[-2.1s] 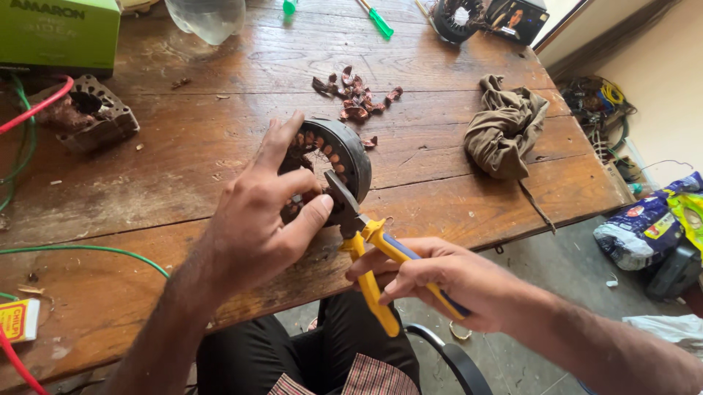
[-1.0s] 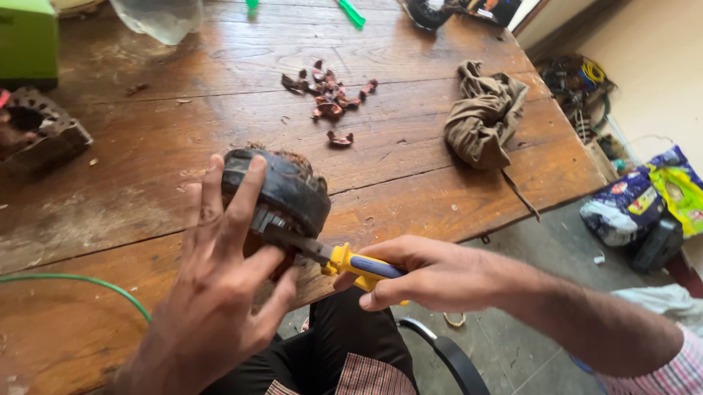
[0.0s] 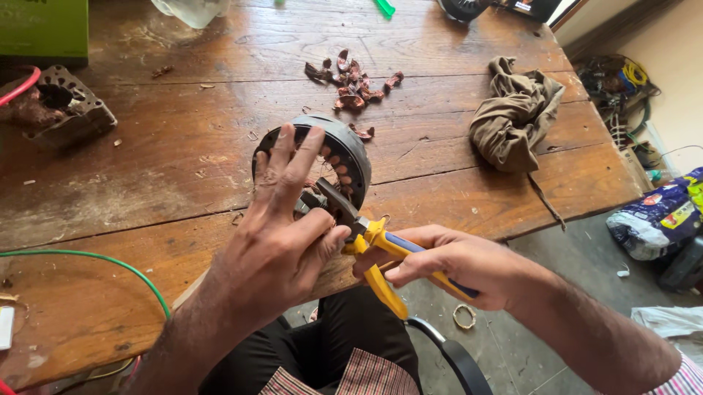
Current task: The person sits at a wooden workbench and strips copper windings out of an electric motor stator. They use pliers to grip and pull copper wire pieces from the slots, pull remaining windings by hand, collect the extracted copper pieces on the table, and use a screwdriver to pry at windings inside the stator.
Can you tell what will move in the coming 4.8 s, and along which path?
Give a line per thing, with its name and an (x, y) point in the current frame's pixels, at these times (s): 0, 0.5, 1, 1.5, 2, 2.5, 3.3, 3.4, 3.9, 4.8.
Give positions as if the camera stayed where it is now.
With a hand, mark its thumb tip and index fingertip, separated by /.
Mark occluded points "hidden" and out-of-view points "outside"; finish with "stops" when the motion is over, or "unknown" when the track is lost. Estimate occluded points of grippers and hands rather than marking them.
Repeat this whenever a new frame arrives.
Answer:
round black motor stator: (313, 170) (320, 169) (321, 171) (322, 172) (323, 174) (317, 173) (319, 175) (321, 175) (331, 176) (346, 196)
yellow and blue pliers: (366, 233) (355, 241) (353, 244) (351, 245) (355, 244) (361, 244) (354, 253) (357, 248) (341, 240) (339, 263)
small copper winding piece: hidden hidden hidden hidden hidden hidden hidden hidden (331, 203) (335, 220)
left hand: (344, 234)/(326, 230) (342, 222)/(325, 220) (340, 220)/(321, 217) (343, 220)/(325, 216) (348, 224)/(327, 219) (328, 227)/(312, 217) (320, 241)/(309, 235) (322, 232)/(311, 231) (319, 195)/(323, 222) (324, 208)/(324, 231)
right hand: (393, 277)/(361, 264) (379, 296)/(352, 291) (354, 294)/(355, 295) (344, 311)/(357, 311) (367, 304)/(352, 310) (399, 296)/(345, 280) (384, 308)/(333, 281) (393, 301)/(342, 276) (363, 302)/(311, 259) (328, 308)/(337, 325)

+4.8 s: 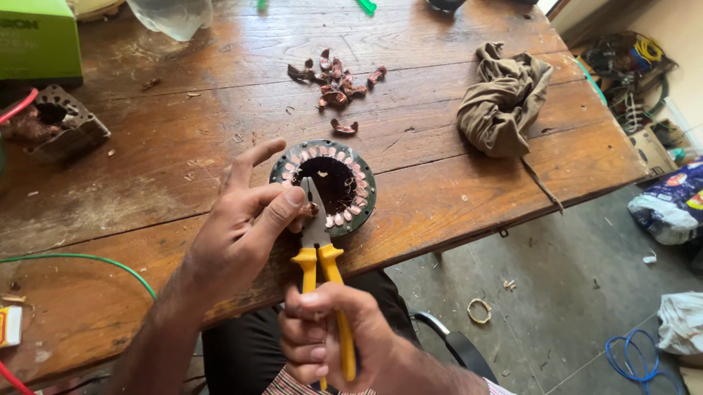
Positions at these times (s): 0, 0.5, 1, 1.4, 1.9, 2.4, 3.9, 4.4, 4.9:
yellow and blue pliers: (316, 252) (327, 255) (440, 201) (415, 202) (368, 195) (364, 199) (436, 138) stops
small copper winding piece: (306, 210) (306, 204) (317, 167) (312, 165) hidden hidden (275, 131) (277, 129) (280, 127)
left hand: (292, 199)/(298, 222) (294, 167)/(308, 197) (312, 138)/(316, 172) (297, 138)/(316, 168) (312, 157)/(321, 180) (314, 159)/(323, 183) (260, 132)/(256, 125) unknown
right hand: (303, 295)/(314, 312) (348, 319)/(281, 293) (435, 253)/(397, 216) (410, 218)/(430, 207) (385, 226)/(385, 194) (381, 222)/(392, 201) (335, 92)/(335, 67) unknown

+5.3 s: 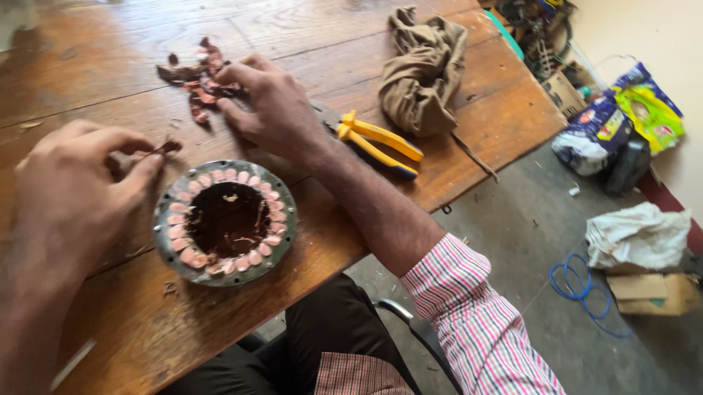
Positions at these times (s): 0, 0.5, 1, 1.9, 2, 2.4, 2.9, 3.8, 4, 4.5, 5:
small copper winding piece: (167, 147) (165, 96) hidden hidden hidden hidden hidden hidden hidden hidden hidden
small whitish insulation strip: (74, 361) (74, 361) (74, 361) (86, 185) (98, 129) hidden hidden (152, 158) (152, 169) (128, 122) (71, 106)
left hand: (148, 171)/(135, 155) (172, 105)/(153, 62) (88, 137)/(74, 121) (67, 217)/(67, 208) (84, 162)/(83, 153) (108, 131)/(99, 128) (82, 126)/(70, 122) (143, 163)/(132, 151) (142, 178)/(132, 165) (116, 127)/(104, 115) (41, 139)/(39, 109)
right hand: (215, 106)/(217, 86) (219, 115)/(204, 67) (213, 79)/(212, 62) (229, 76)/(226, 66) (231, 78)/(228, 66) (222, 83)/(213, 66) (297, 14)/outside outside outside outside (101, 118)/(76, 83)

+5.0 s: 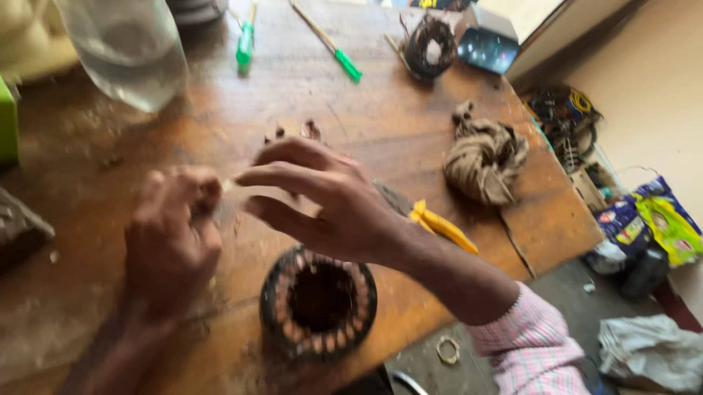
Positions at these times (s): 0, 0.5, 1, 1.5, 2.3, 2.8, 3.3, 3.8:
small whitish insulation strip: (227, 184) (251, 203) (258, 212) (259, 211) (255, 201) (264, 201) hidden hidden
left hand: (197, 206)/(209, 187) (230, 203)/(234, 205) (246, 211)/(243, 215) (247, 214)/(247, 213) (252, 209)/(248, 199) (263, 219)/(262, 198) (275, 224)/(253, 183) (253, 210)/(238, 185)
right hand: (262, 207)/(253, 178) (244, 220)/(248, 197) (256, 219)/(276, 217) (260, 224)/(267, 218) (263, 212)/(262, 200) (269, 200)/(271, 193) (350, 181)/(346, 176) (421, 134)/(429, 113)

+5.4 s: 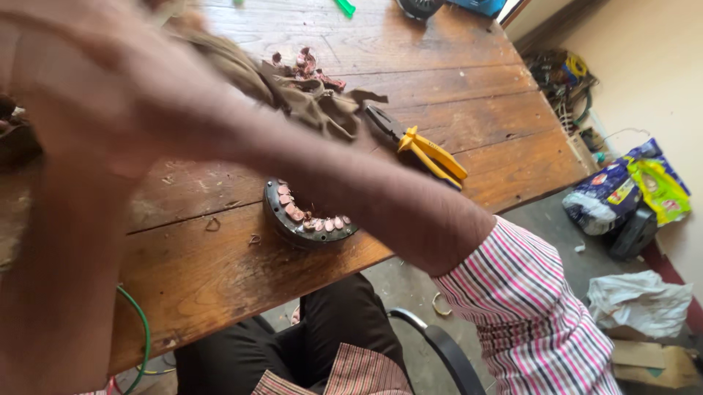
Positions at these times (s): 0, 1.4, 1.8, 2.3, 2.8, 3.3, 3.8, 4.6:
round black motor stator: (311, 208) (311, 208) (311, 208) (311, 208) (311, 208) (311, 208) (311, 208) (326, 196)
crumpled brown cloth: (258, 77) (122, 55) (184, 99) (349, 52) (433, 29) (453, 80) stops
right hand: (54, 69)/(36, 10) outside outside/(4, 28) unknown

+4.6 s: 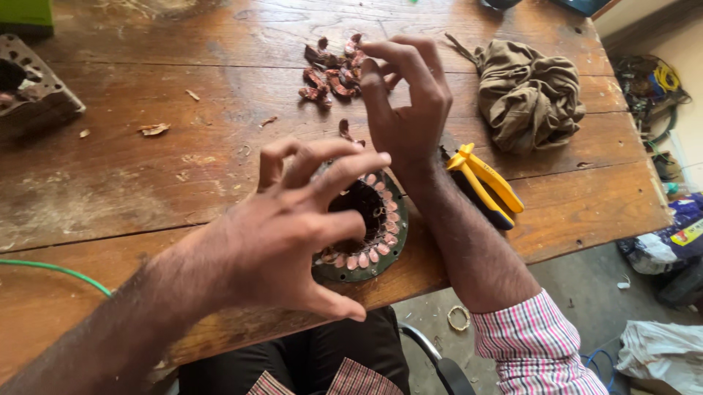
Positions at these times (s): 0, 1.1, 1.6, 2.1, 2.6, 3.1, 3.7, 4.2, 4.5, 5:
round black motor stator: (354, 223) (321, 157) (304, 130) (302, 128) (305, 112) (311, 91) (255, 155) (255, 159) (255, 151) (254, 144)
left hand: (346, 321)/(341, 246) (327, 199)/(294, 161) (307, 156)/(283, 99) (299, 152)/(264, 86) (313, 171)/(255, 48) (295, 112)/(255, 45) (242, 126)/(231, 96) (290, 138)/(280, 106) (291, 142)/(280, 115) (286, 139)/(284, 118)
right hand: (369, 59)/(367, 47) (384, 53)/(388, 34) (389, 53)/(374, 43) (316, 161)/(338, 68) (330, 123)/(332, 49) (354, 66)/(344, 28) (308, 112)/(328, 141) (346, 31)/(347, 14) unknown

